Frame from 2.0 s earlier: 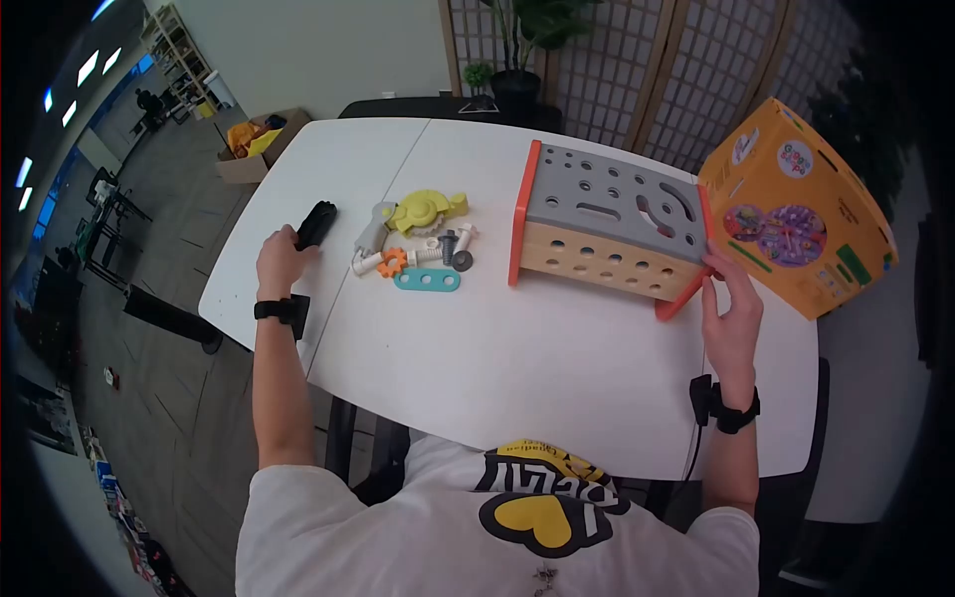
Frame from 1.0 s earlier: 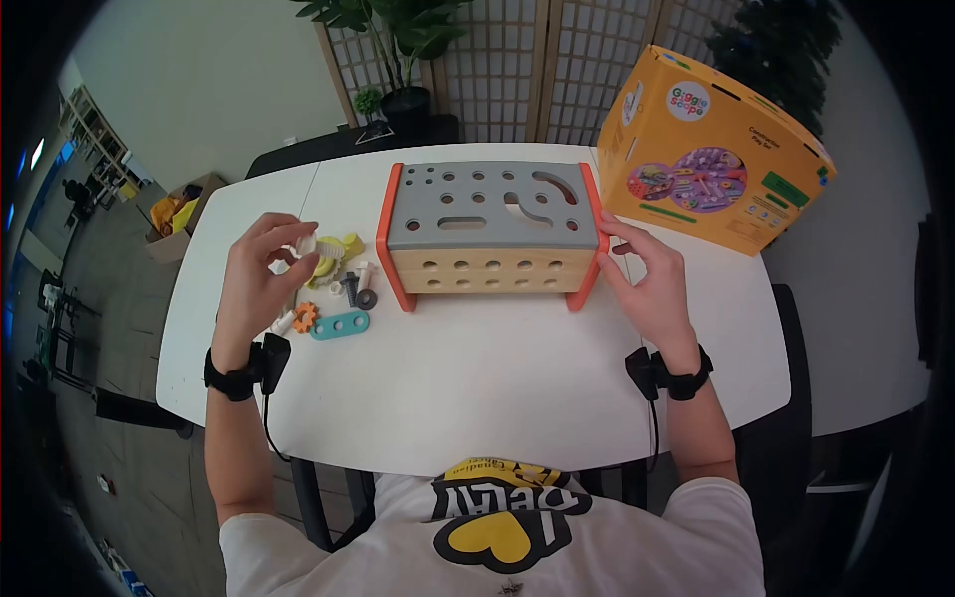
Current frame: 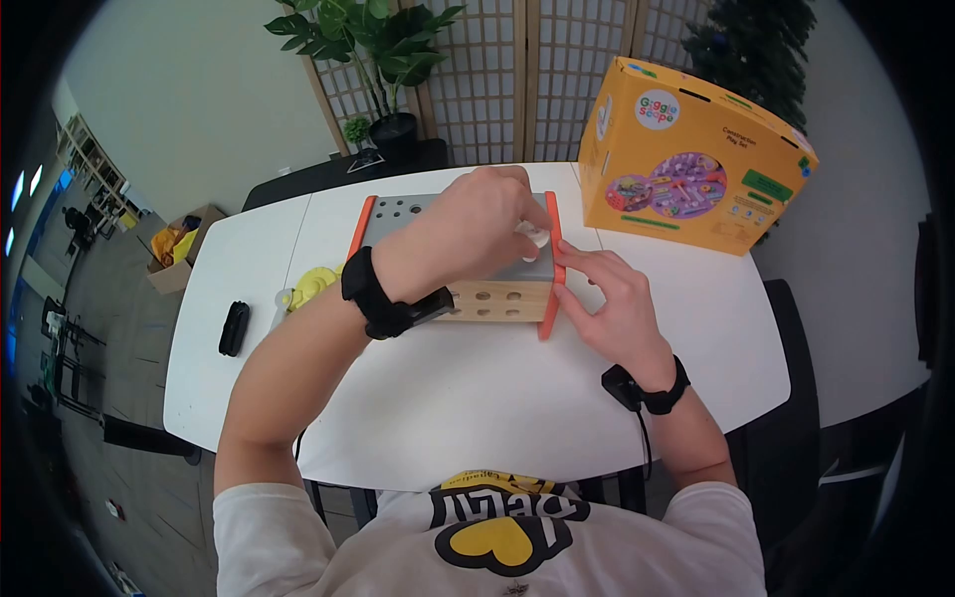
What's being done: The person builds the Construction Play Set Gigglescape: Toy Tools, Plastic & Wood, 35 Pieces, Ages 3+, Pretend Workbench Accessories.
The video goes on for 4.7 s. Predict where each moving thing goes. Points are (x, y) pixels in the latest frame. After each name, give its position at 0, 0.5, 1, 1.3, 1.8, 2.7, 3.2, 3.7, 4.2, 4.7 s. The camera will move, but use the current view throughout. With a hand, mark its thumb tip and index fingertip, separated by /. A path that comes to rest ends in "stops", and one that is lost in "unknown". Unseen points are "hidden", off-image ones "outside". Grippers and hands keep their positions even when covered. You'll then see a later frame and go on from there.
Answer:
left hand: (523, 245)/(541, 228) (528, 247)/(538, 232) (519, 247)/(524, 233) (518, 251)/(536, 246) (533, 254)/(534, 243) (527, 242)/(525, 234) (536, 230)/(531, 226) (525, 246)/(541, 249) (520, 248)/(529, 246) (525, 249)/(520, 244)

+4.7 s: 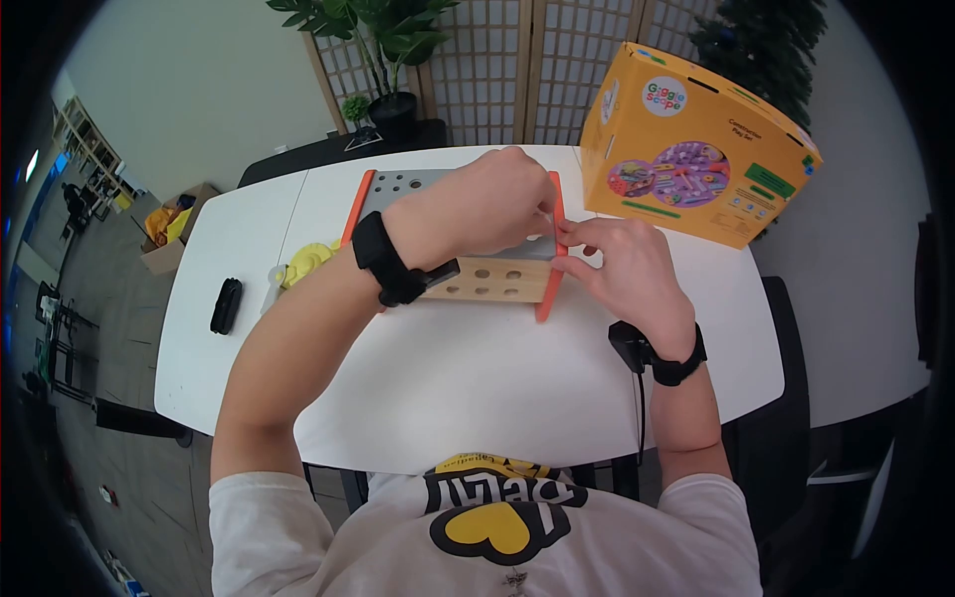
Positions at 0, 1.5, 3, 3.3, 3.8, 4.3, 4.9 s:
left hand: (534, 226)/(529, 220) (541, 217)/(548, 216) (536, 236)/(540, 227) (520, 231)/(525, 222) (516, 235)/(524, 230) (526, 240)/(524, 231) (467, 296)/(479, 270)
right hand: (560, 264)/(565, 242) (560, 262)/(566, 242) (559, 263)/(565, 244) (557, 262)/(564, 242) (558, 263)/(563, 242) (558, 263)/(563, 242) (558, 281)/(536, 219)

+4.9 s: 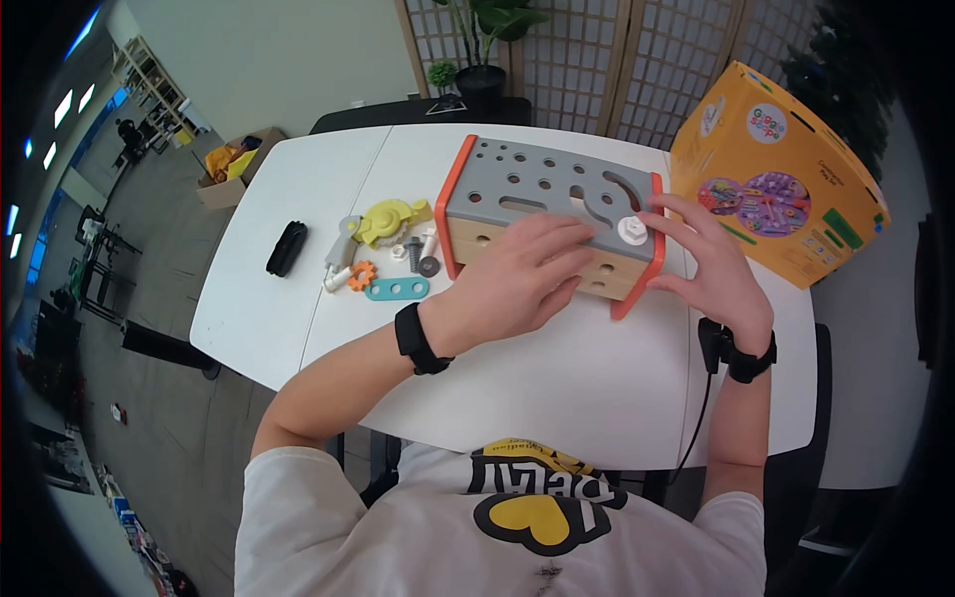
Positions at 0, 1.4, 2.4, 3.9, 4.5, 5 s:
toy workbench with orange ends: (552, 218) (546, 233) (557, 235) (604, 228) (584, 238) (587, 240)
white toy screw: (633, 230) (611, 264) (622, 269) (616, 135) (588, 162) (565, 184)
gray toy screw: (413, 252) (429, 249) (549, 283) (631, 168) (575, 162) (542, 193)
left hand: (570, 281)/(589, 257) (427, 263)/(418, 239) (547, 307)/(524, 275) (521, 260)/(528, 230) (509, 260)/(492, 233) (509, 309)/(491, 300)
right hand: (655, 283)/(648, 218) (613, 330)/(639, 267) (616, 327)/(643, 267) (702, 201)/(700, 188) (676, 177)/(666, 166) (628, 134)/(620, 131)

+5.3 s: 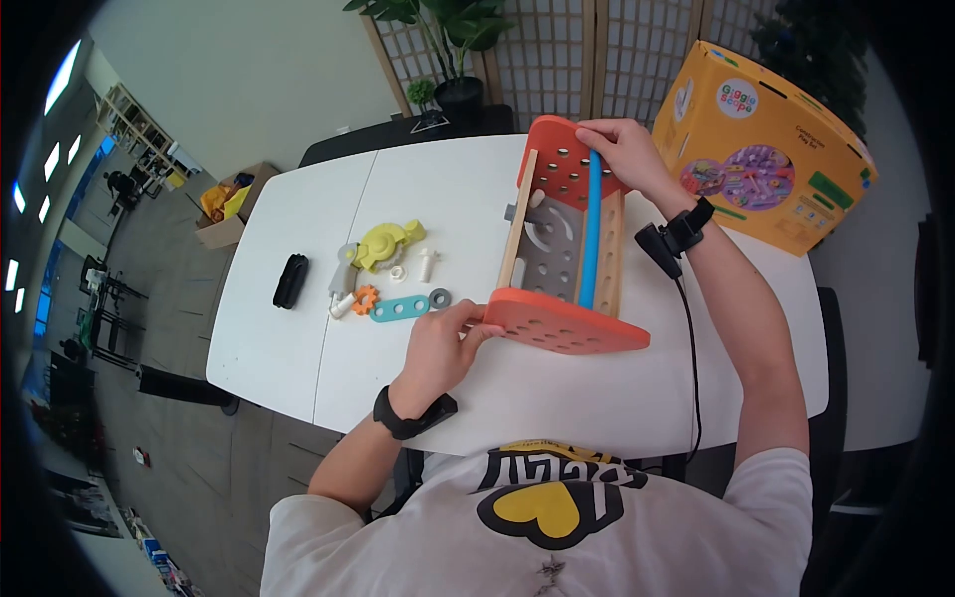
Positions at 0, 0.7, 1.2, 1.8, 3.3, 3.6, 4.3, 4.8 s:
toy workbench with orange ends: (564, 243) (560, 268) stops
white toy screw: (534, 200) (532, 227) stops
gray toy screw: (516, 213) (522, 250) (517, 251) (517, 251) (523, 251) stops
gray toy nut: (440, 298) (440, 298) (468, 270) (516, 221) (540, 249) stops
left hand: (500, 328)/(485, 320) (483, 370)/(485, 352) (443, 310)/(451, 284) (508, 216)/(506, 202) (509, 250)/(492, 245) stops
right hand: (578, 133)/(576, 128) (545, 153)/(543, 150) (547, 175)/(535, 152) (526, 233)/(514, 207) (536, 254)/(542, 251) (541, 264)/(546, 247) (537, 241)/(543, 252) (535, 222)/(544, 250)

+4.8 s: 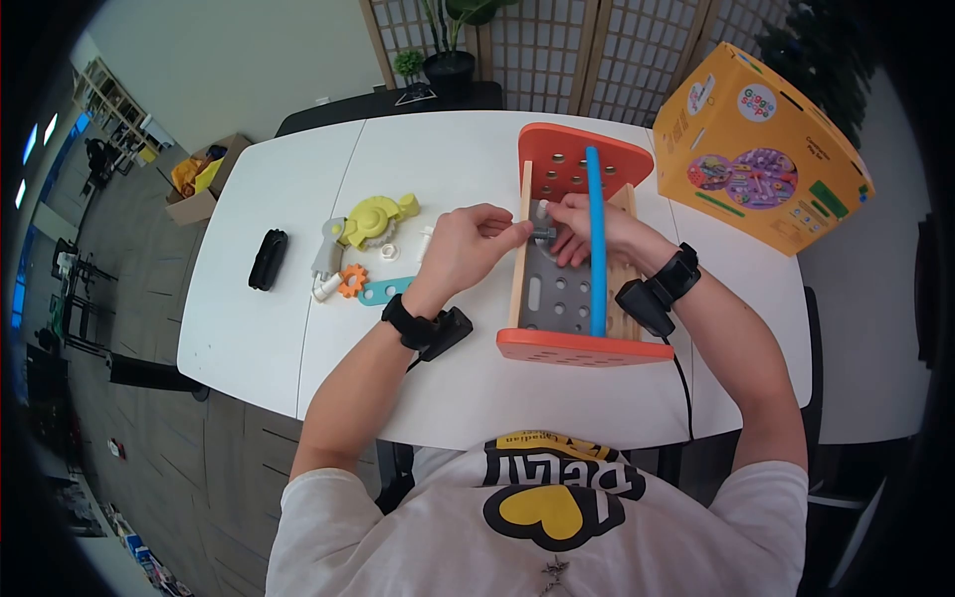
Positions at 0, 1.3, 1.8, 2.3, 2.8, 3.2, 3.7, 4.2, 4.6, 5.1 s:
right hand: (547, 203)/(552, 233) (539, 220)/(551, 249) (543, 231)/(547, 239) (544, 226)/(548, 234) (543, 230)/(543, 232) (541, 219)/(547, 230) (540, 217)/(545, 233) (536, 226)/(545, 234) stops

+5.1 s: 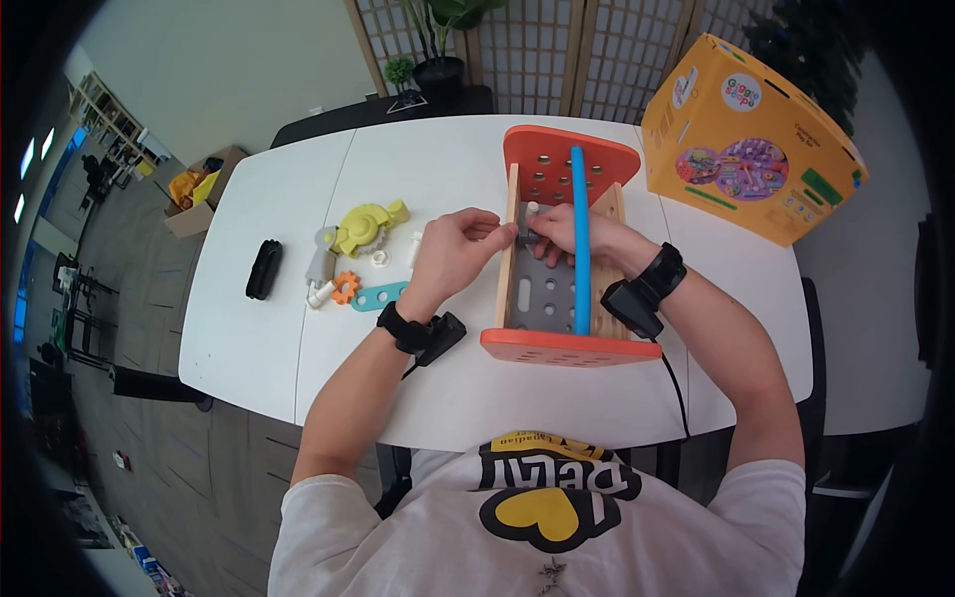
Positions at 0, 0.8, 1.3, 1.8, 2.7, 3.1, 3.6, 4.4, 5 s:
toy workbench with orange ends: (566, 255) (566, 255) (566, 255) (566, 255) (534, 252) (537, 257) (550, 186) (560, 195) (556, 197)
white toy screw: (531, 207) (531, 207) (531, 207) (531, 207) (539, 240) (543, 255) (581, 222) (642, 167) (642, 192)
gray toy screw: (522, 234) (521, 235) (521, 235) (526, 238) (528, 219) (542, 226) (578, 112) (602, 216) (593, 237)
left hand: (509, 230)/(493, 227) (512, 231)/(493, 227) (507, 231)/(493, 226) (505, 235)/(493, 222) (411, 258)/(400, 245) (410, 249)/(440, 290) (395, 188)/(437, 188) (459, 263)/(456, 188) (454, 278)/(458, 197)
right hand: (523, 234)/(528, 241) (520, 238)/(529, 241) (520, 233)/(527, 246) (555, 235)/(549, 218) (651, 194)/(649, 200) (639, 168)/(604, 193) (709, 150)/(662, 145) (652, 264)/(657, 202) (646, 260)/(652, 222)

